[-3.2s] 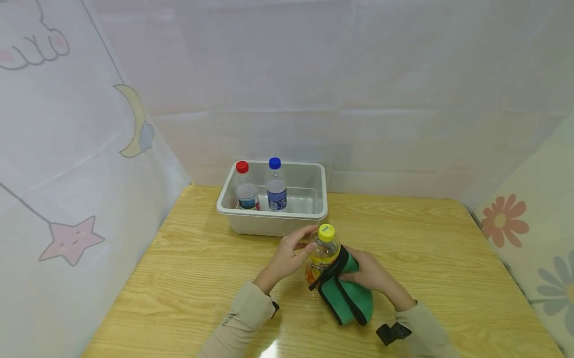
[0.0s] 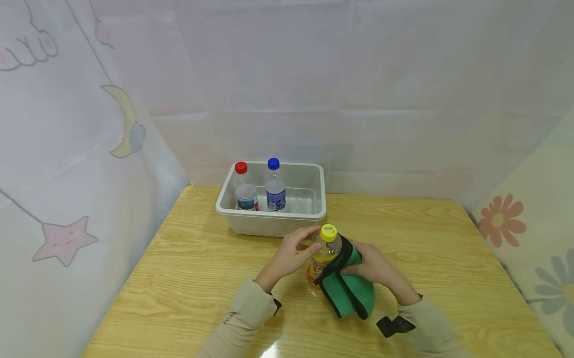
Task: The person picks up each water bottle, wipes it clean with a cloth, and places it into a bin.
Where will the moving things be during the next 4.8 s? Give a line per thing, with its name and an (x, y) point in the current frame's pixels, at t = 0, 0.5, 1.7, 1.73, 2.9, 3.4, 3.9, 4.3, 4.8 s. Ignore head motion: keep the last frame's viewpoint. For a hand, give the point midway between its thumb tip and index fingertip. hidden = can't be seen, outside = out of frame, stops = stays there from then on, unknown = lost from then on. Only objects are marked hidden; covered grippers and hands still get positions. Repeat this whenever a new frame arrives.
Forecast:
green cloth with black trim: (345, 280) (342, 289) (362, 275) (362, 275) (356, 273) (354, 280) (352, 287) (350, 290) (359, 285)
right hand: (346, 257) (342, 265) (361, 253) (361, 253) (353, 251) (351, 255) (348, 261) (346, 266) (353, 262)

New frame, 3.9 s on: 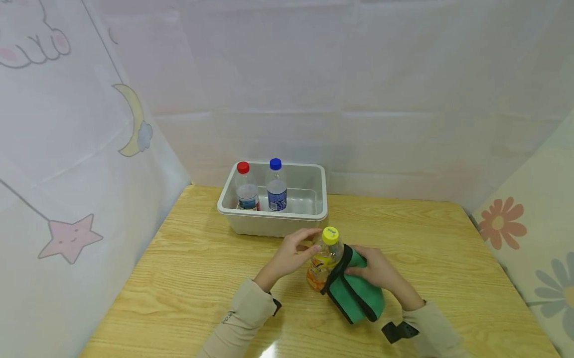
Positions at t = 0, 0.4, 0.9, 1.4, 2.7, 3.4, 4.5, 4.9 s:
green cloth with black trim: (353, 287) (351, 290) (360, 286) (365, 280) (361, 273) (357, 274) (352, 285) (349, 289)
right hand: (349, 262) (347, 267) (355, 263) (363, 259) (359, 250) (353, 251) (348, 263) (345, 268)

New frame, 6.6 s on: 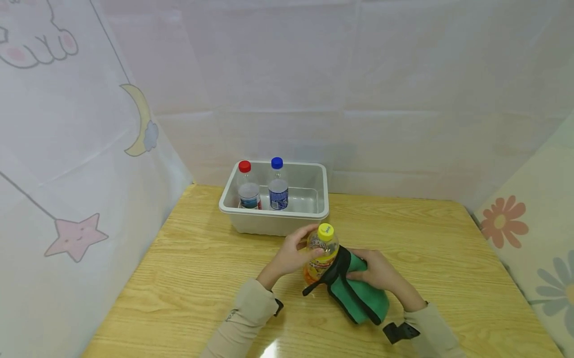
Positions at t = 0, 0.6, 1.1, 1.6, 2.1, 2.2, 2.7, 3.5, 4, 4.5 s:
green cloth with black trim: (354, 288) (362, 277) (358, 270) (353, 269) (350, 270) (349, 271) (349, 275) (346, 282) (348, 283) (358, 279)
right hand: (350, 265) (358, 256) (356, 248) (350, 247) (347, 248) (347, 249) (346, 252) (341, 260) (343, 259) (353, 257)

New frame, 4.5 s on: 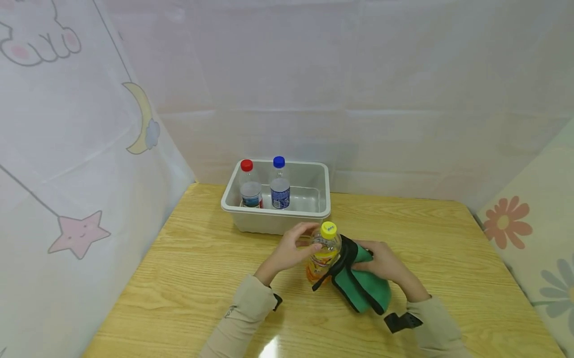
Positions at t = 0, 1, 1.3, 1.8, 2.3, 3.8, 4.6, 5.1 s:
green cloth with black trim: (360, 278) (365, 272) (363, 268) (357, 264) (353, 264) (347, 273) (345, 280) (359, 279)
right hand: (355, 257) (363, 249) (361, 246) (356, 242) (350, 243) (345, 254) (343, 260) (358, 257)

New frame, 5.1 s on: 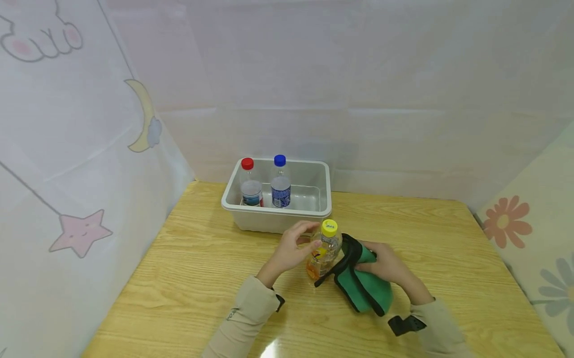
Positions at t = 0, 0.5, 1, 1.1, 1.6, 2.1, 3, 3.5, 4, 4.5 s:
yellow-capped plastic bottle: (324, 252) (323, 251) (324, 252) (324, 251) (323, 251) (323, 251) (302, 250) (297, 246) (294, 234) (294, 221)
green cloth with black trim: (361, 278) (394, 291) (396, 299) (393, 299) (386, 302) stops
left hand: (327, 234) (327, 234) (326, 234) (326, 234) (327, 235) (330, 240) (307, 238) (301, 233) (296, 223) (294, 207)
right hand: (359, 256) (388, 266) (394, 276) (392, 276) (381, 284) (381, 279) (351, 228) (340, 210) (335, 208) (335, 208)

